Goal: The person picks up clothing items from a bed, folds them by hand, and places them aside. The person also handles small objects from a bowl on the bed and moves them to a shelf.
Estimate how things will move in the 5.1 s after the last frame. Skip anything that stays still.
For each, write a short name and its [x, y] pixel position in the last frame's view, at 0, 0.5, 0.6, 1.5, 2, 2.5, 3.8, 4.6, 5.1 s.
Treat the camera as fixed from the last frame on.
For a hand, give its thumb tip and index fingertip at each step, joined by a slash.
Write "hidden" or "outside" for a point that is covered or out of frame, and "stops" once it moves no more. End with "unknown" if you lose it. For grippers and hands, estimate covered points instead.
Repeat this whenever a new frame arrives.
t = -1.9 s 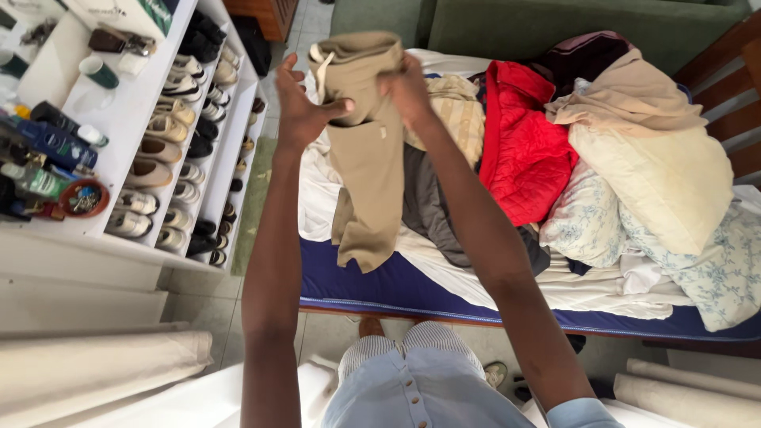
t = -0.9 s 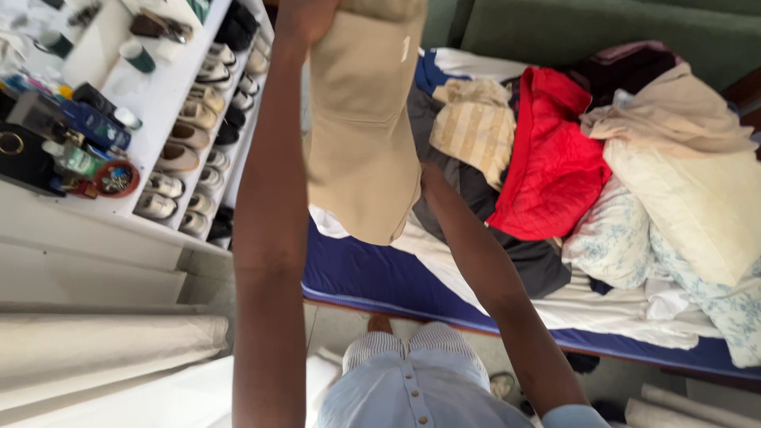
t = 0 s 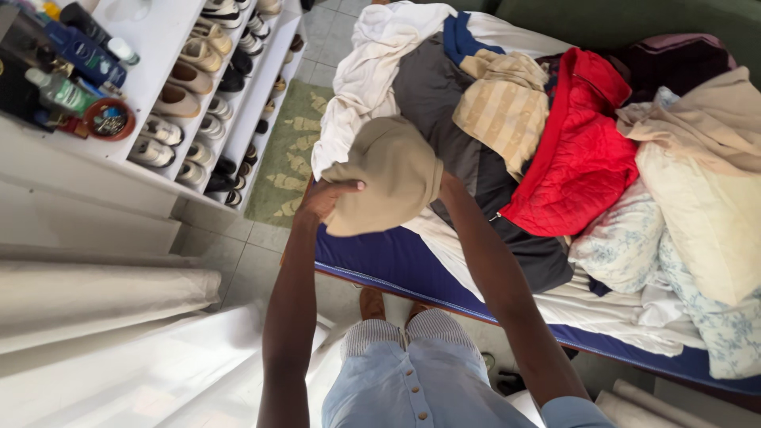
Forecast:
khaki trousers: [383, 176] [367, 159] [366, 151] [384, 249] [382, 232] [383, 245] [285, 145] [344, 27] outside
left hand: [363, 188]/[361, 170] [353, 109]/[351, 99] [349, 95]/[346, 86] [367, 287]/[356, 267] [366, 236]/[349, 222] [363, 249]/[355, 250] [220, 137]/[225, 133] outside outside
right hand: [416, 142]/[392, 153] [417, 117]/[411, 108] [412, 98]/[410, 90] [415, 277]/[421, 277] [411, 224]/[428, 217] [403, 239]/[403, 246] [275, 123]/[289, 130] outside outside

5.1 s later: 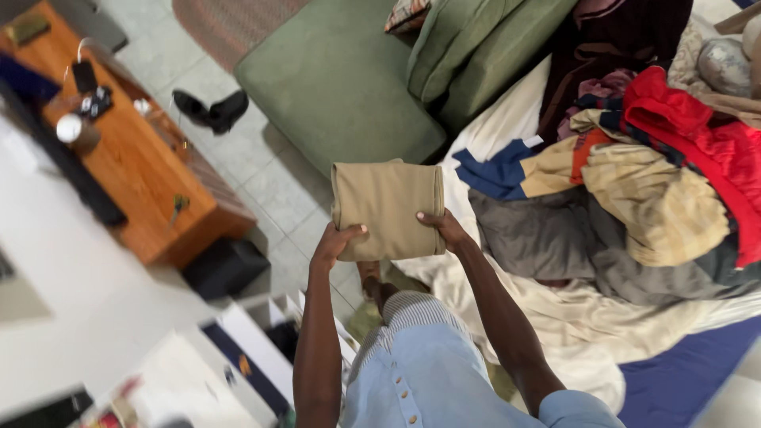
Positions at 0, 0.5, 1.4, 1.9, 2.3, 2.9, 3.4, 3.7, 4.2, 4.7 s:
khaki trousers: [388, 209] [371, 141] [375, 107] stops
beige striped sheet: [654, 202] [654, 202] [654, 202] [654, 202] [654, 202] [637, 199] [552, 196] [532, 194] [525, 214] [620, 244]
navy and red striped sweater: [636, 133] [636, 133] [636, 133] [636, 133] [636, 133] [636, 133] [629, 156] [557, 174] [555, 176] [564, 208]
left hand: [361, 232]/[359, 222] [338, 129]/[335, 128] [381, 136]/[388, 114] [434, 193]/[440, 191] [533, 226]/[527, 225] [614, 223]/[603, 219] [466, 239]/[461, 237] [439, 229]/[440, 228] [456, 221]/[467, 222] [536, 194]/[545, 178]
right hand: [421, 216]/[418, 208] [392, 133]/[395, 132] [411, 158]/[423, 168] [466, 210]/[472, 213] [561, 241]/[563, 242] [598, 265]/[600, 268] [575, 211]/[576, 236] [550, 196]/[574, 242] [556, 221]/[570, 220] [652, 266]/[672, 265]

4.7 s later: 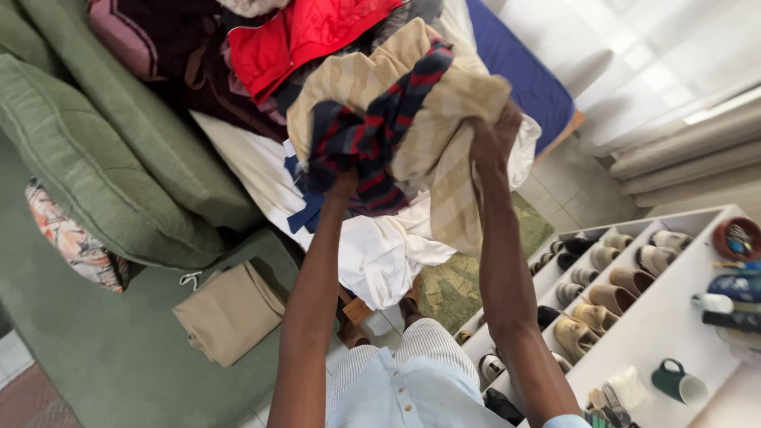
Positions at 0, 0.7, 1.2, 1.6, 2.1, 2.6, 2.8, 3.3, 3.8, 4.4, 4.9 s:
beige striped sheet: [434, 125] [468, 113] [381, 96] [244, 172] [26, 339] [120, 326] stops
navy and red striped sweater: [369, 137] [464, 224] [445, 204] stops
orange, tan and blue garment: [302, 200] [302, 200] [302, 200] [302, 200] [302, 200] [302, 200] [302, 200] [302, 200] [302, 200] [319, 143] [331, 164]
left hand: [360, 171]/[344, 159] [461, 179]/[451, 149] [358, 132]/[343, 117] [179, 233]/[180, 213] outside [178, 332]/[164, 322] [217, 295]/[215, 284] [353, 220]/[350, 212] [375, 111]/[355, 87] [359, 135]/[340, 120] [371, 188]/[361, 187]
right hand: [470, 116]/[471, 101] [483, 62]/[491, 41] [436, 65]/[427, 37] [269, 111]/[247, 103] [62, 299]/[83, 296] [170, 324]/[182, 317] [210, 290]/[217, 291] [360, 197]/[359, 195] [391, 111]/[388, 108] [407, 134]/[402, 133] [380, 177]/[376, 181]

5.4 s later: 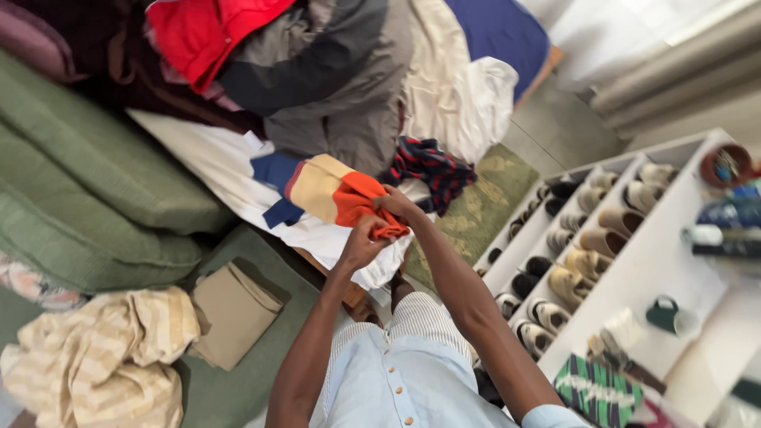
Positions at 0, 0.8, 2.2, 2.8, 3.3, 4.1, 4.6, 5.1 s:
navy and red striped sweater: [430, 170] [427, 166] [350, 160] [405, 143] [451, 94] [517, 41] [491, 54] [468, 64]
orange, tan and blue garment: [331, 193] [335, 172] [298, 187] [306, 191] stops
left hand: [396, 241]/[387, 225] [418, 187]/[418, 175] [318, 199]/[282, 185] [395, 95]/[386, 108] [441, 24]/[447, 13] outside outside outside
right hand: [374, 201]/[372, 190] [429, 169]/[435, 157] [344, 148]/[339, 140] [448, 123]/[445, 105] [544, 67]/[539, 66] [635, 30]/[662, 37] outside outside/[544, 9]

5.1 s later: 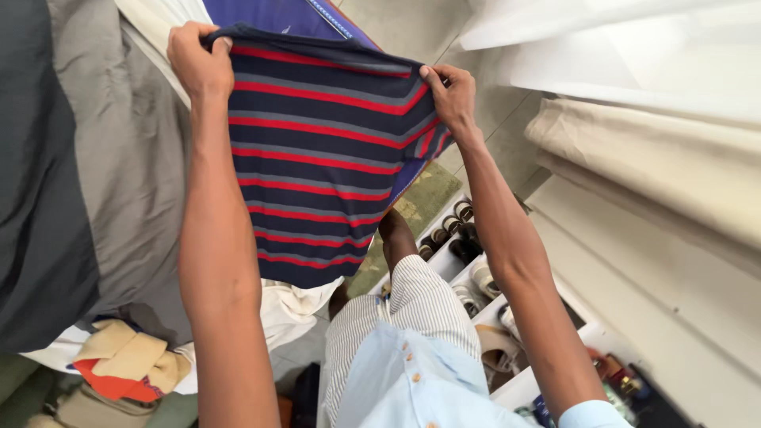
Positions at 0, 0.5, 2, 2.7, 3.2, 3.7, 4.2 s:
navy and red striped sweater: [315, 155] [298, 165] [322, 188] [309, 208] [288, 209] [292, 193] [286, 185]
left hand: [224, 42]/[212, 34] [338, 185]/[316, 157] [362, 259]/[361, 256] [342, 283]/[347, 282] [343, 240]/[345, 238] [366, 147]/[363, 166] [319, 260]/[312, 264]
right hand: [423, 70]/[426, 75] [414, 144]/[442, 111] [444, 144]/[440, 141] [383, 143]/[383, 141] [346, 85]/[345, 68] [331, 81]/[331, 44] [314, 51]/[327, 54]

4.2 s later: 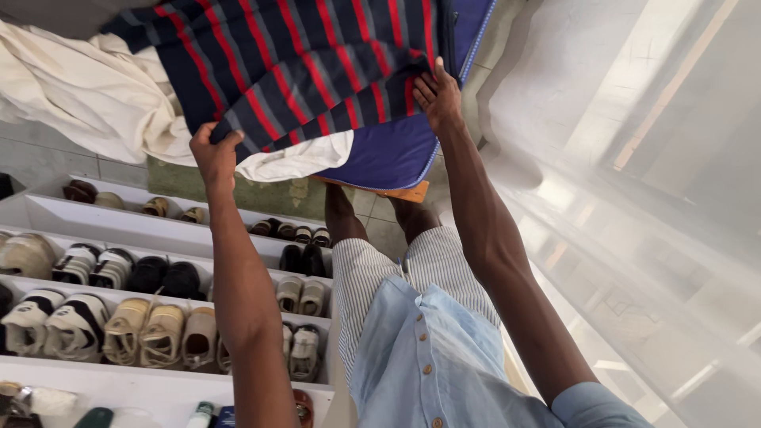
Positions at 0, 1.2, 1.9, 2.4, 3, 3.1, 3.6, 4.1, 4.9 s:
navy and red striped sweater: [309, 69] [302, 64] [303, 55] [296, 58] [323, 94] [327, 92] [322, 84] [326, 86] [336, 91]
left hand: [245, 135]/[234, 128] [204, 99]/[189, 79] [225, 61]/[224, 60] [183, 45]/[178, 32] [220, 134]/[218, 124] [233, 136]/[232, 122] [369, 130]/[361, 84] [367, 132]/[368, 90] [426, 195]/[412, 187]
right hand: [442, 59]/[433, 67] [429, 63]/[442, 65] [281, 40]/[285, 41] [370, 21]/[376, 13] [461, 149]/[462, 150] [442, 159]/[450, 161] [419, 14]/[439, 15] [478, 83]/[469, 106] [412, 182]/[420, 194]

